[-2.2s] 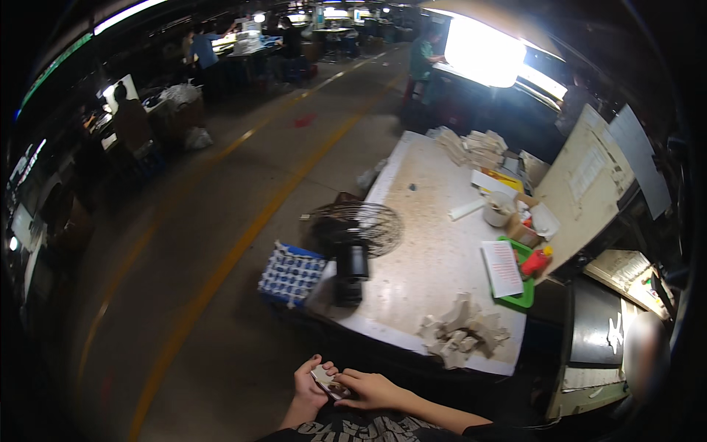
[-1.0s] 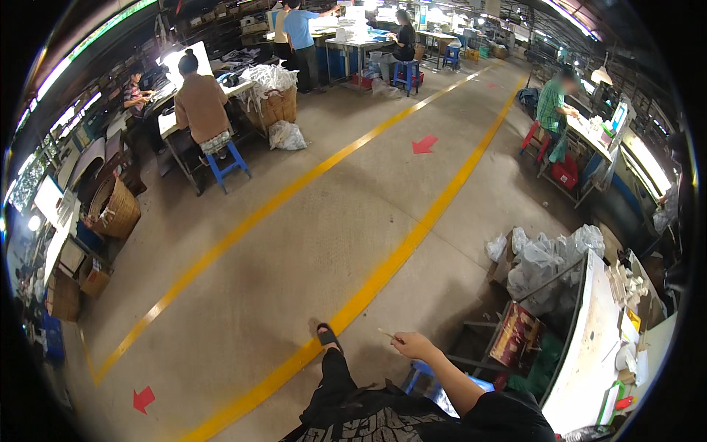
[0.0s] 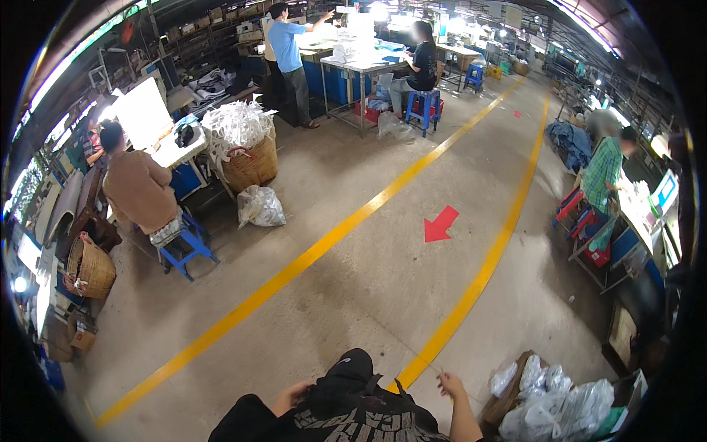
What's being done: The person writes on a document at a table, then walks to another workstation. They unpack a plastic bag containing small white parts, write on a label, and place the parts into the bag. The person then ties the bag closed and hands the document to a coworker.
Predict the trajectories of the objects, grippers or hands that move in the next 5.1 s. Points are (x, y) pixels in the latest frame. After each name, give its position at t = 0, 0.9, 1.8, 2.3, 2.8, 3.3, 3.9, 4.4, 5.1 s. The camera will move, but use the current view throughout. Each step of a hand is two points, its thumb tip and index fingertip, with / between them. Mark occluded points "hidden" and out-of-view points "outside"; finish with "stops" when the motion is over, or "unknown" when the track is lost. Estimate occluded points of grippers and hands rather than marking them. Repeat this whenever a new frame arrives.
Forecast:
yellow pen: (442, 372) hidden hidden (501, 118) (503, 129) (509, 106) (507, 97) (506, 92) hidden
left hand: (316, 393)/(319, 395) (409, 215)/(405, 219) (449, 128)/(444, 134) (465, 109)/(461, 112) (470, 96)/(465, 97) (468, 94)/(468, 97) (468, 85)/(466, 87) (474, 77)/(474, 78) (474, 69)/(475, 69)
right hand: (439, 376)/(436, 380) (487, 255)/(484, 261) (497, 177)/(495, 180) (500, 118)/(500, 122) (501, 129)/(501, 131) (509, 106)/(509, 108) (501, 100)/(501, 101) (506, 91)/(505, 92) (498, 83)/(498, 85)

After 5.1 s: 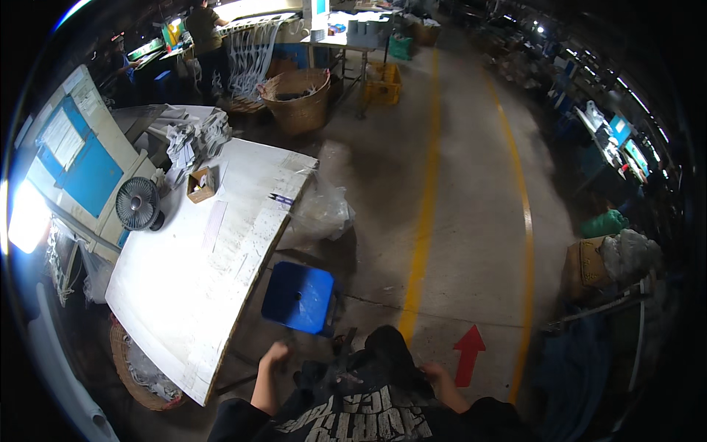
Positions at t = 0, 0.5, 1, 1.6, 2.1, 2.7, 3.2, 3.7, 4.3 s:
yellow pen: hidden hidden (352, 205) (345, 225) (359, 216) (377, 204) (440, 199) (481, 160) (375, 176)
clear plastic bag of white parts: hidden (331, 204) (331, 204) (328, 211) (326, 206) (348, 212) (399, 216) (404, 190) (290, 252)
left hand: (290, 350)/(291, 353) (271, 187)/(272, 187) (272, 189)/(271, 188) (270, 193)/(271, 190) (274, 194)/(273, 189) (281, 187)/(278, 183) (268, 179)/(269, 178) (354, 230)/(354, 233) (227, 303)/(237, 299)
right hand: (416, 365)/(414, 368) (416, 273)/(421, 274) (356, 205)/(357, 207) (345, 225)/(341, 227) (341, 214)/(344, 216) (370, 209)/(372, 218) (426, 199)/(419, 204) (467, 139)/(480, 154) (350, 157)/(365, 173)

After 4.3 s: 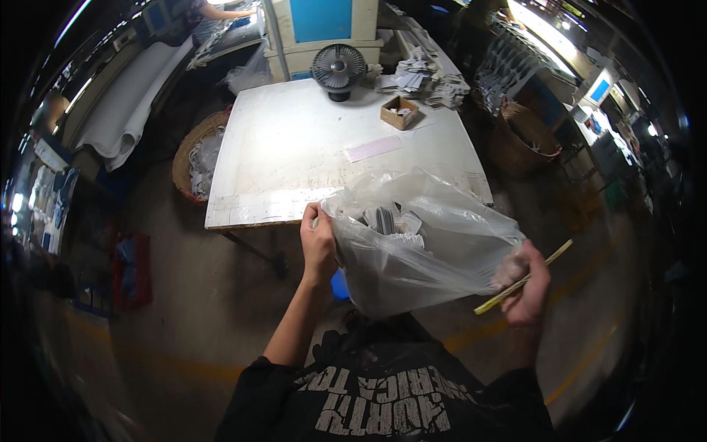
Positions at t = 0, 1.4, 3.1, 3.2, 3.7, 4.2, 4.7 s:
yellow pen: (524, 277) hidden (465, 164) (452, 179) (474, 192) (480, 215) (520, 192)
clear plastic bag of white parts: (414, 243) (384, 249) (409, 212) (401, 201) stops
white handwritten label card: hidden (407, 267) (440, 192) (436, 208) (450, 240) (454, 264) (396, 179)
left hand: (325, 209)/(335, 216) (407, 280)/(413, 254) (376, 234)/(377, 222) (406, 209)/(405, 208) (435, 229)/(436, 237) (442, 248)/(435, 253) (388, 190)/(393, 191)
right hand: (528, 243)/(522, 267) (410, 275)/(411, 265) (455, 173)/(459, 184) (448, 183)/(455, 195) (456, 171)/(445, 196) (457, 211)/(464, 235) (495, 169)/(479, 175)

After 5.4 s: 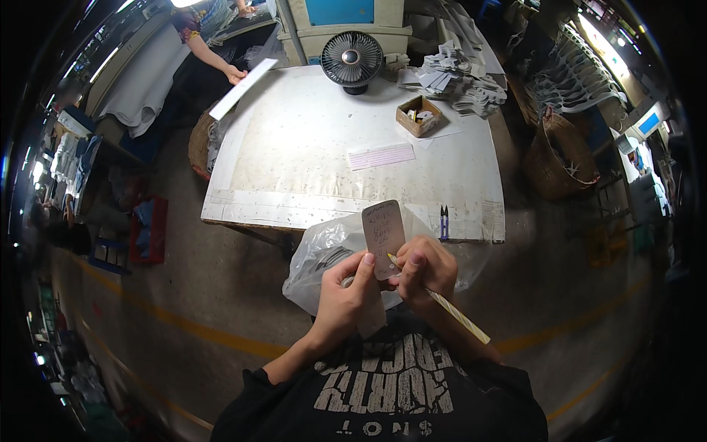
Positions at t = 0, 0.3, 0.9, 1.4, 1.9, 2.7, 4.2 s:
yellow pen: (439, 298) (439, 296) (438, 287) (456, 227) (402, 225) (402, 234) (417, 227)
white handwritten label card: (384, 236) (385, 239) (379, 238) (314, 217) (256, 173) (269, 153) (331, 200)
small stack of grey cards: (372, 316) (370, 315) (368, 314) (322, 290) hidden hidden hidden
long white paper document: (243, 88) (243, 88) (243, 88) (243, 88) (243, 88) (268, 101) (357, 178)
left hand: (373, 256)/(387, 259) (371, 257)/(385, 259) (366, 255)/(383, 256) (301, 232)/(317, 227) (246, 179)/(247, 179) (260, 157)/(259, 160) (319, 201)/(320, 202)
right hand: (409, 251)/(406, 261) (412, 250)/(408, 261) (407, 239)/(403, 256) (432, 190)/(419, 206) (392, 209)/(392, 194) (400, 216)/(398, 210) (415, 202)/(414, 190)

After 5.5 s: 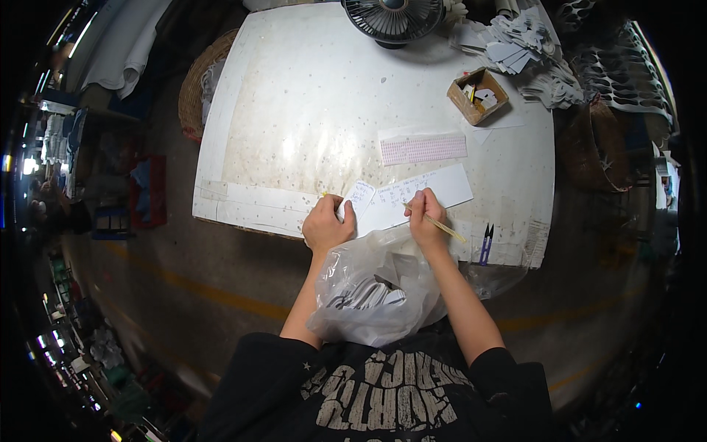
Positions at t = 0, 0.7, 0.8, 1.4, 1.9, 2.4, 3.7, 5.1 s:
yellow pen: (439, 224) (425, 228) (424, 229) (425, 230) (430, 217) (455, 204) (495, 286) (467, 362)
white handwritten label card: (358, 200) (356, 199) (356, 199) (356, 199) (357, 197) (357, 198) (337, 196) (398, 398)
left hand: (348, 204)/(339, 205) (348, 204)/(339, 206) (348, 205)/(340, 206) (348, 205)/(340, 206) (348, 204)/(340, 206) (348, 205)/(340, 207) (314, 201)/(314, 198) (404, 386)/(398, 382)
right hand: (418, 194)/(416, 208) (408, 198)/(409, 208) (408, 199)/(408, 209) (408, 199)/(408, 208) (418, 191)/(412, 206) (436, 170)/(432, 186) (490, 253)/(472, 253) (459, 337)/(418, 354)

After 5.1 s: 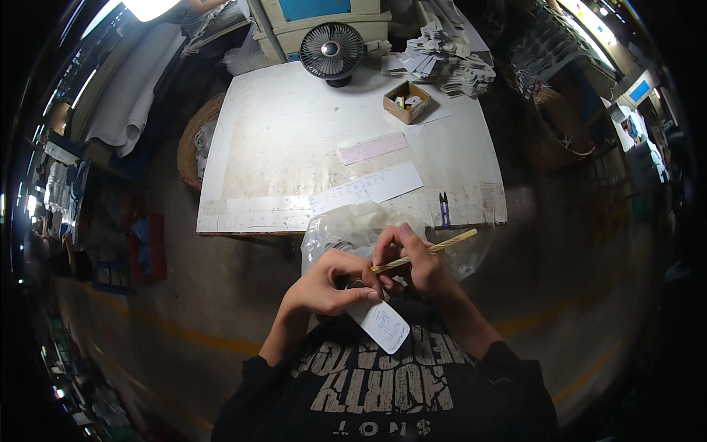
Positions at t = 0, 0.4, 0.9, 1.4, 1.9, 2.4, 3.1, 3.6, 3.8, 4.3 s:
yellow pen: (425, 251) (434, 213) (407, 191) stops
clear plastic bag of white parts: (351, 238) (351, 238) (351, 238) (351, 238) (351, 238) (370, 260) (365, 257) (363, 270) (362, 273) (372, 256)
white handwritten label card: (381, 324) (365, 275) (362, 284) (425, 193) stops
small stack of grey cards: hidden hidden hidden (317, 291) (386, 253) (461, 234) (463, 190) stops
bundle of white cut parts: (468, 76) (468, 76) (468, 76) (468, 76) (468, 76) (468, 76) (468, 76) (468, 78) (476, 89) (513, 144)
left hand: (378, 297)/(372, 296) (348, 260)/(348, 258) (345, 268)/(341, 264) (311, 241)/(313, 224) (359, 224)/(362, 216) (354, 250)/(356, 243) (332, 256)/(314, 227) (311, 270)/(299, 241) (301, 269)/(281, 241) (317, 244)/(298, 228)
right hand: (404, 223)/(381, 259) (427, 210)/(424, 206) (393, 263)/(383, 258) (439, 208)/(435, 212) (397, 264)/(397, 245) (467, 236)/(466, 229) (484, 94)/(494, 109) (481, 82)/(477, 82) (495, 101)/(490, 97) (520, 149)/(499, 139)

